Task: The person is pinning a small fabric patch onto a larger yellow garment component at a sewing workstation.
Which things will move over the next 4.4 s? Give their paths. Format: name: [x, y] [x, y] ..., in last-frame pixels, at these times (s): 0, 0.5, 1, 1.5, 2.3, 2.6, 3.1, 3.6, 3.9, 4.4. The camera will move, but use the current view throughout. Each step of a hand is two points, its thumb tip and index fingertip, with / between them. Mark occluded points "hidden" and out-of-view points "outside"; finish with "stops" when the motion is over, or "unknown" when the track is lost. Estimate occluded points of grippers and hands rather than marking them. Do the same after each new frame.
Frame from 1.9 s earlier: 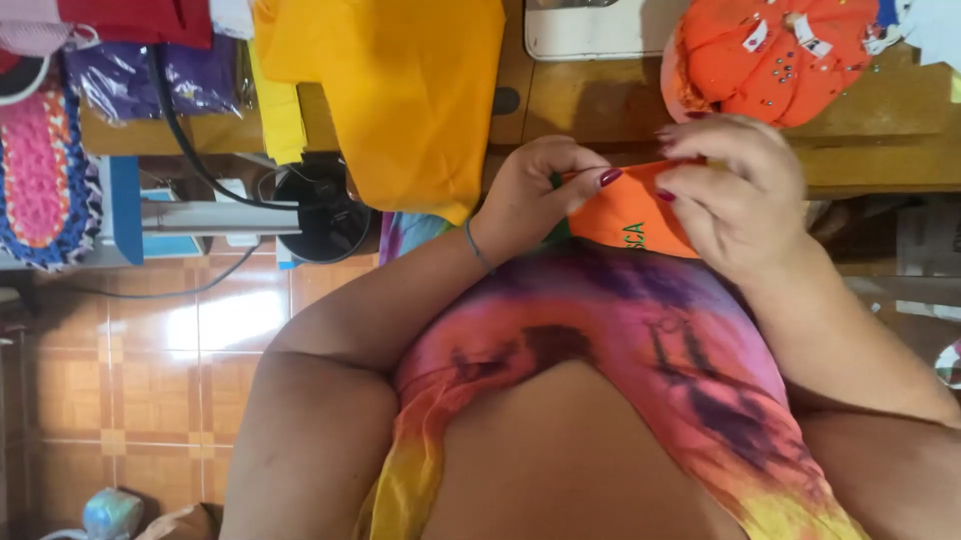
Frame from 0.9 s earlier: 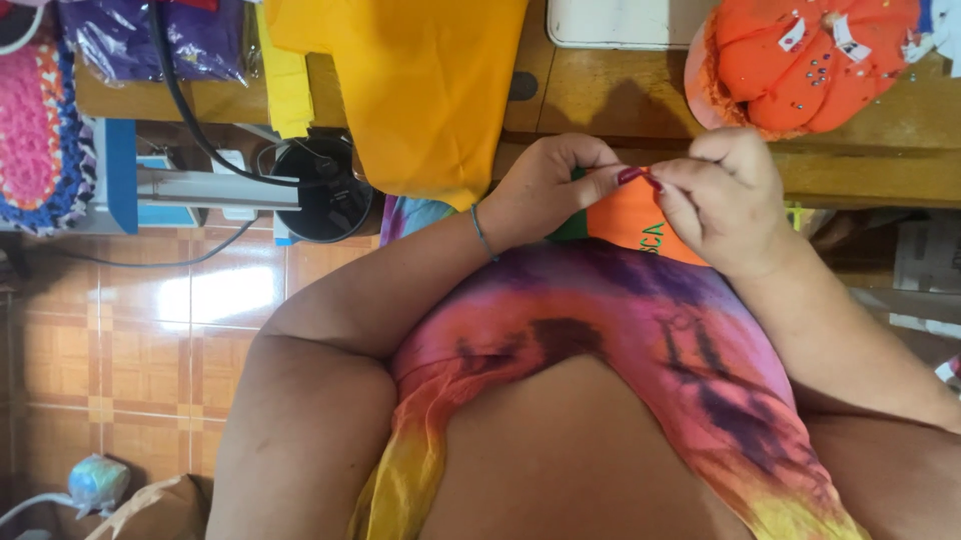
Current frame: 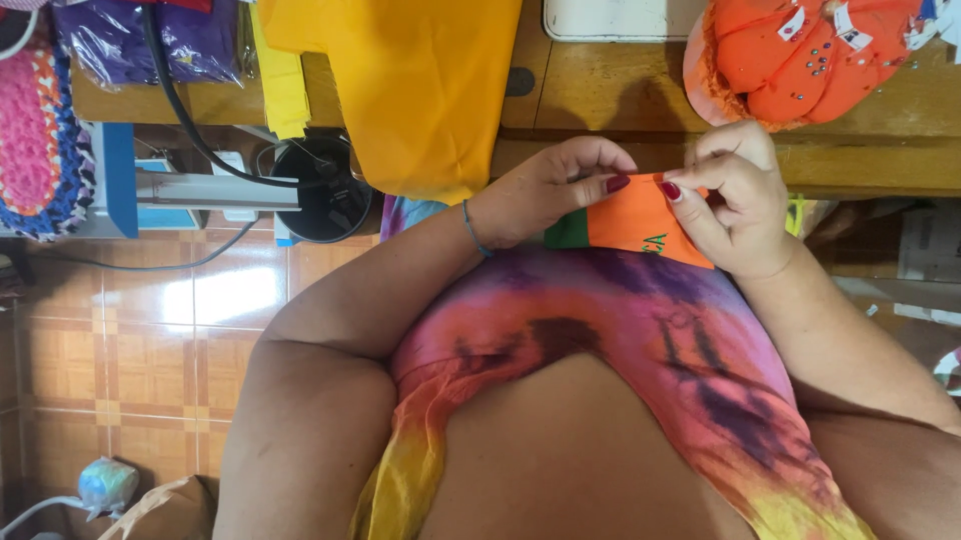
orange and green fabric patch: [631, 218] [630, 224] [647, 205] [652, 196] [655, 211] [687, 214] [698, 219] [683, 206] [637, 212] [632, 213]
small sewing pin: hidden hidden hidden hidden hidden hidden [858, 66] [776, 110] [730, 136] [654, 178]
left hand: [620, 180]/[632, 177] [618, 193]/[637, 200] [621, 185]/[644, 159] [613, 185]/[624, 156] [604, 178]/[610, 165] [603, 186]/[590, 178] [616, 184]/[600, 180] [623, 163]/[611, 164] [627, 173]/[627, 176] [623, 174]/[619, 183]
right hand: [676, 184]/[674, 177] [673, 197]/[673, 189] [688, 181]/[692, 166] [697, 192]/[700, 173] [686, 192]/[692, 183] [783, 191]/[740, 167] [859, 71]/[879, 51] [798, 149]/[780, 166] [674, 177]/[671, 169] [671, 181]/[673, 174]

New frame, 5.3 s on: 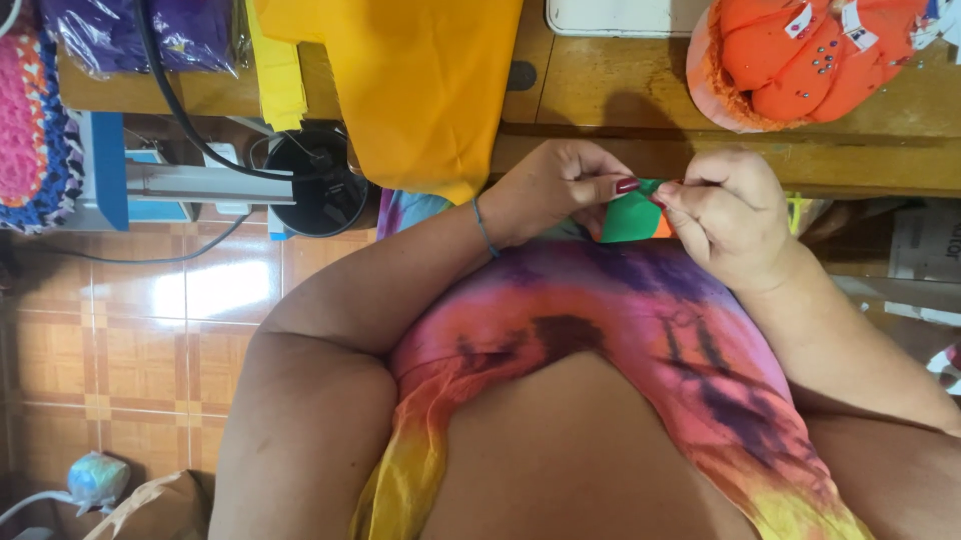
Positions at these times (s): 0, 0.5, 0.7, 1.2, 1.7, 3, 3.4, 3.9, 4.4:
orange and green fabric patch: [635, 216] [649, 232] [652, 241] [658, 251] [658, 260] [664, 190] [660, 197] [685, 211] [661, 187]
small sewing pin: [652, 192] [677, 206] [678, 221] [690, 236] [678, 252] hidden hidden hidden hidden
left hand: [629, 187]/[637, 191] [629, 199]/[649, 209] [634, 209]/[654, 218] [637, 220]/[657, 229] [636, 229]/[662, 239] [660, 185]/[675, 136] [550, 200]/[558, 152] [691, 185]/[677, 182] [681, 181]/[684, 151]
right hand: [663, 192]/[673, 200] [690, 203]/[690, 203] [695, 216]/[681, 219] [700, 245]/[675, 227] [687, 258]/[684, 242] [713, 152]/[722, 149] [777, 142]/[795, 127] [724, 167]/[742, 149] [703, 166]/[703, 172]

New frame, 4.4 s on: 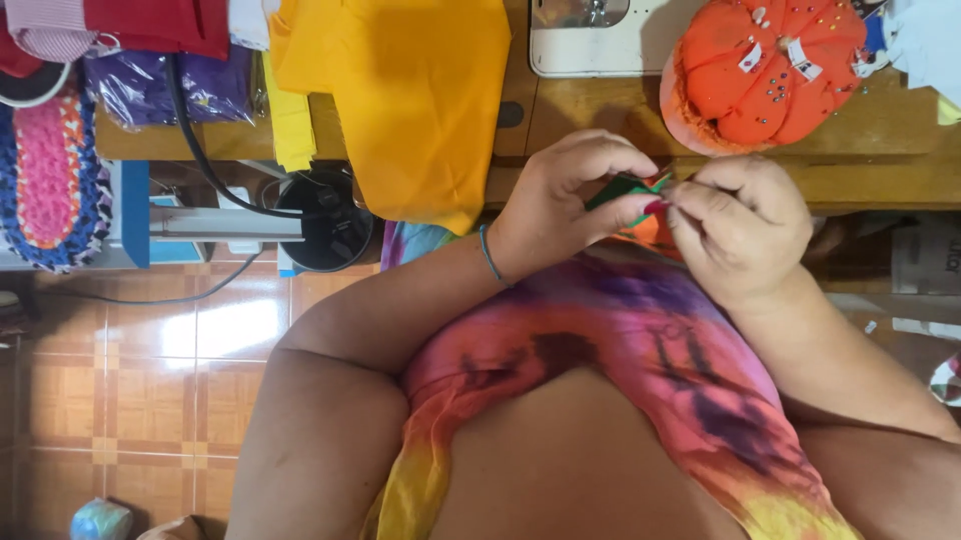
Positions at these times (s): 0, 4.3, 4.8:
orange and green fabric patch: [637, 207] [661, 210] [457, 280]
left hand: [653, 200]/[653, 173] [605, 188]/[612, 181] [380, 285]/[374, 252]

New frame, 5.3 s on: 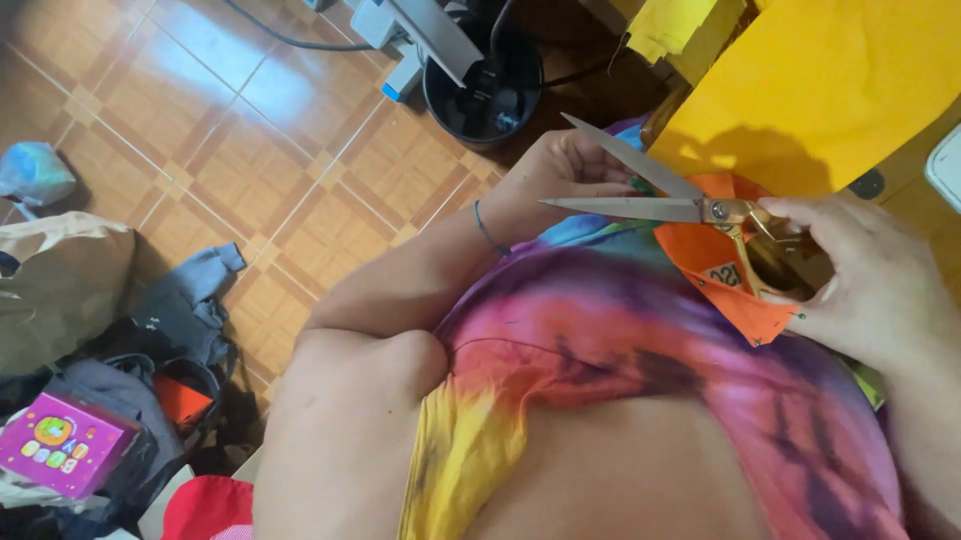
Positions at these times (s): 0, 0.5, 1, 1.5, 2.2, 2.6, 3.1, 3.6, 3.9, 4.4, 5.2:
orange and green fabric patch: [715, 258] [700, 258] [695, 256] [689, 250] [734, 236] [775, 266] [789, 307] [813, 317] [839, 333] [852, 331] [943, 370]
gold-handled scissors: [712, 212] [701, 204] [696, 202] [674, 182] outside outside outside outside outside outside hidden
left hand: [633, 189]/[648, 176] [623, 207]/[636, 180] [613, 185]/[619, 173] [586, 167]/[607, 160] [654, 161]/[650, 170] [731, 201]/[740, 201] [764, 247]/[763, 248] [759, 273]/[771, 257] [790, 285]/[793, 279] [797, 269]/[806, 272] outside
right hand: [753, 298]/[765, 209] [731, 292]/[754, 211] [729, 281]/[749, 220] [724, 260]/[731, 201] [901, 381]/outside outside outside outside outside outside outside

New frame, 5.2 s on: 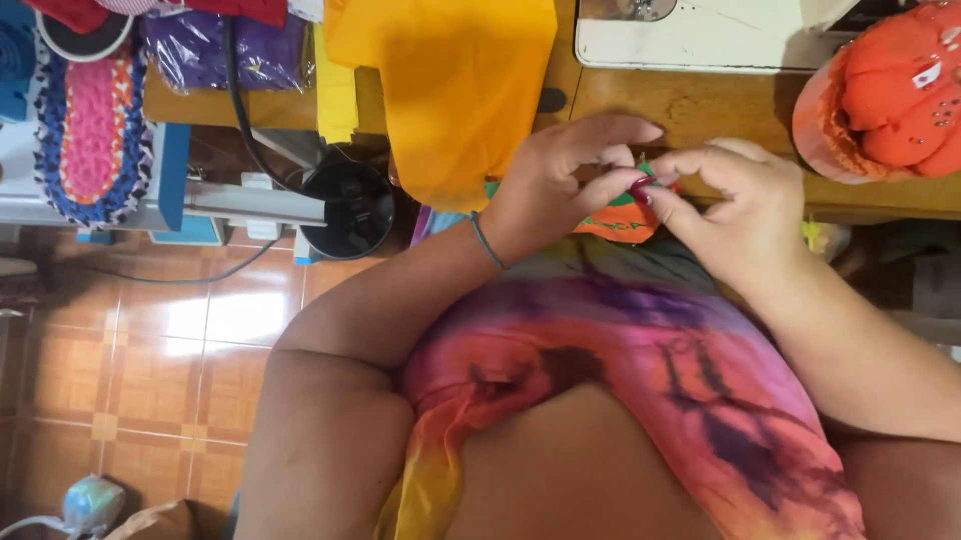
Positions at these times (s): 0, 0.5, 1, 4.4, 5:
left hand: [641, 172]/[649, 136] [641, 177]/[626, 175] [649, 182]/[651, 150] [391, 31]/[369, 5] [398, 18]/[383, 11]
right hand: [643, 183]/[657, 175] [640, 186]/[664, 180] [683, 181]/[687, 178] [544, 176]/[537, 171] [547, 174]/[538, 174]

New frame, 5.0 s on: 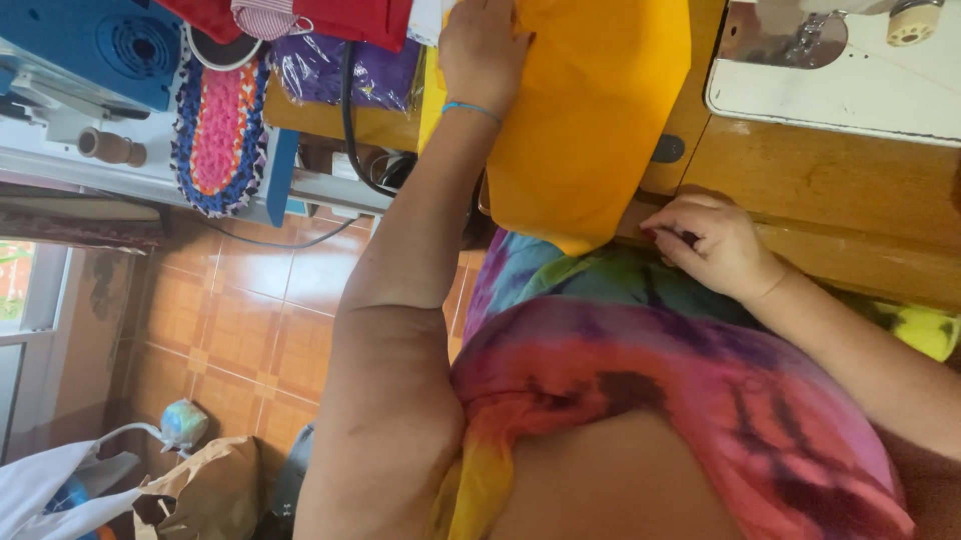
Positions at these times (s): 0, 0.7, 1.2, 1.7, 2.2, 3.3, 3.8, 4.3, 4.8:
large yellow garment piece: [580, 102] [580, 93] [582, 150] [583, 165] [619, 183] [687, 174] [693, 186] [703, 151] [709, 159]
left hand: [515, 38]/[502, 33] [504, 35]/[501, 28] [516, 189]/[525, 178] [544, 229]/[551, 225] [563, 236]/[569, 225] [513, 152]/[526, 144] unknown
right hand: [654, 228]/[645, 227] [661, 228]/[651, 227] [674, 180]/[655, 153] [593, 258]/[580, 246] [597, 207]/[593, 199] [850, 101]/[847, 90] [828, 153]/[831, 151] [874, 100]/[875, 92] [801, 107]/[835, 53]

